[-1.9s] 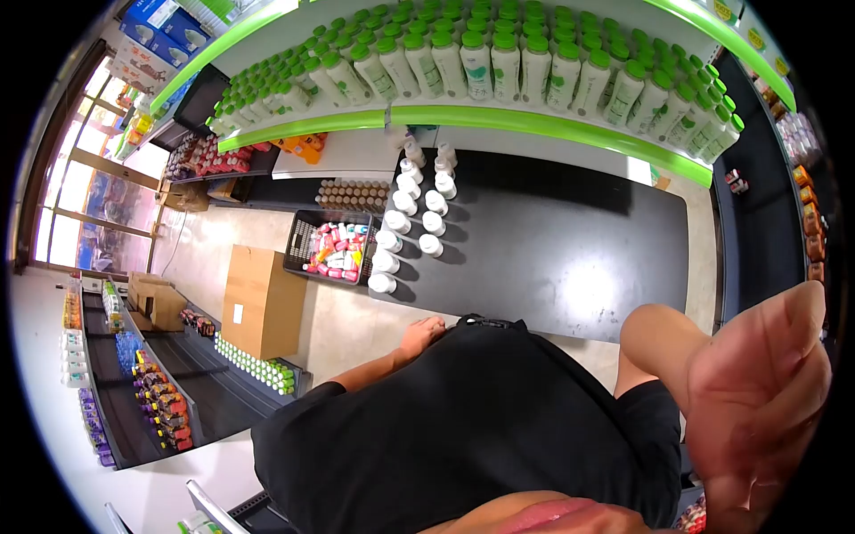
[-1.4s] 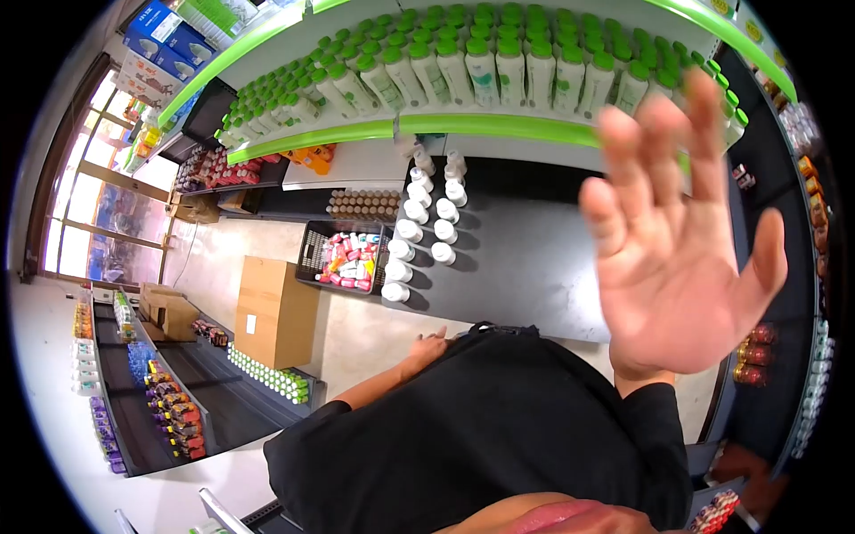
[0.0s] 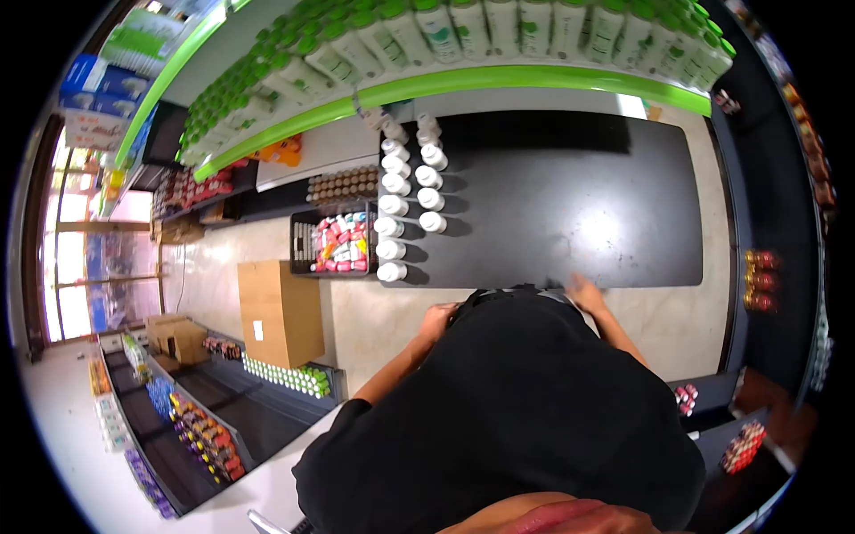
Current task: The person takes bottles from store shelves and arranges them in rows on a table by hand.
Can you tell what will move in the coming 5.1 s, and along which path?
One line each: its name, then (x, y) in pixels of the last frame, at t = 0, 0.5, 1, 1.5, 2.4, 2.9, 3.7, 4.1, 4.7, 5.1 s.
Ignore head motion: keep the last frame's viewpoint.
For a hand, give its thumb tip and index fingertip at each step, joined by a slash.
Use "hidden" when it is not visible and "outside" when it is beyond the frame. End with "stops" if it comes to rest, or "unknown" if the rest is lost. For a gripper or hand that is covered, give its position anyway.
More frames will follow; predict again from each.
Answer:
left hand: (458, 318)/(463, 307) (490, 294)/(495, 294) (574, 318)/(577, 313) (621, 316)/(620, 311) (705, 338)/(702, 337) (732, 336)/(729, 334) (752, 332)/(749, 332) (782, 333)/(779, 332) stops
right hand: (563, 287)/(567, 273) (577, 343)/(569, 344) (591, 362)/(586, 358) (622, 397)/(612, 389) unknown

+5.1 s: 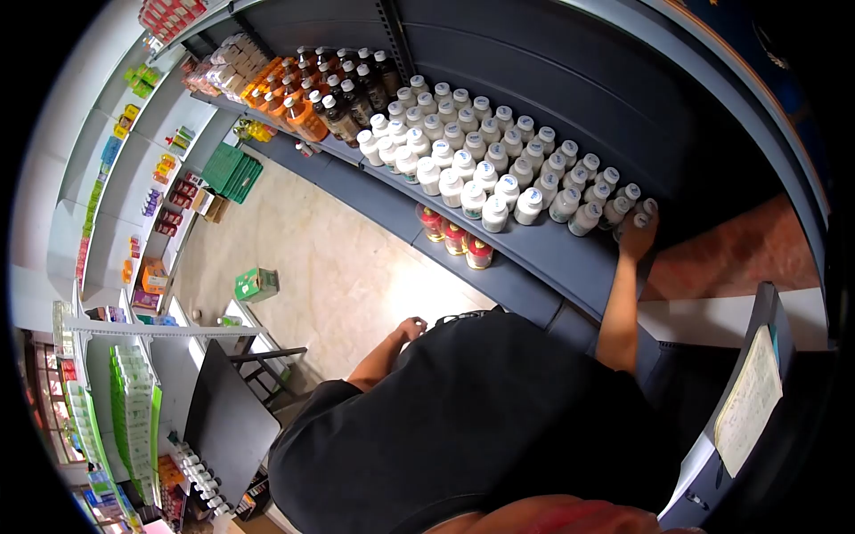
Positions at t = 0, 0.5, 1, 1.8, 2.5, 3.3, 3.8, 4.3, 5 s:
small white bottle with teal label: (632, 227) (606, 251) (578, 256) (407, 364) (353, 397) (328, 447) (317, 475) (292, 506) (246, 503)
left hand: (428, 325)/(429, 324) (551, 282)/(561, 270) (584, 268)/(591, 254) (391, 377)/(392, 378) (333, 412)/(338, 409) (314, 465)/(320, 461) (307, 494)/(310, 489) (279, 520)/(284, 517) (233, 513)/(236, 515)
right hand: (634, 209)/(651, 205) (602, 244)/(614, 240) (568, 256)/(580, 243) (412, 377)/(399, 372) (342, 401)/(342, 400) (314, 457)/(317, 455) (306, 489)/(310, 484) (277, 511)/(283, 512) (237, 512)/(235, 505)

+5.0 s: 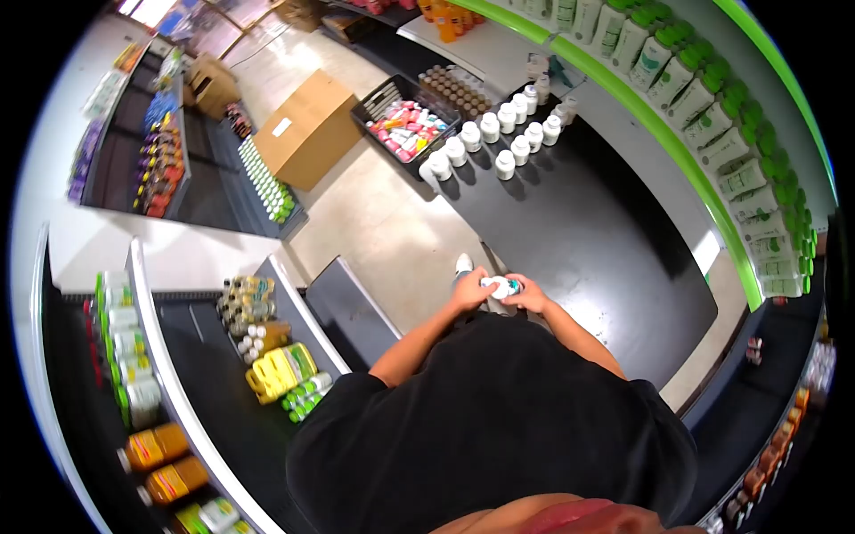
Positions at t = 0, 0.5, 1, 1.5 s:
small white bottle with teal label: (501, 287) (488, 184) (493, 171) (494, 174)
left hand: (496, 284)/(486, 281) (494, 184)/(481, 175) (501, 175)/(491, 160) (501, 185)/(497, 161)
right hand: (503, 301)/(506, 277) (507, 211)/(511, 208) (532, 362)/(531, 363) (518, 352)/(518, 351)

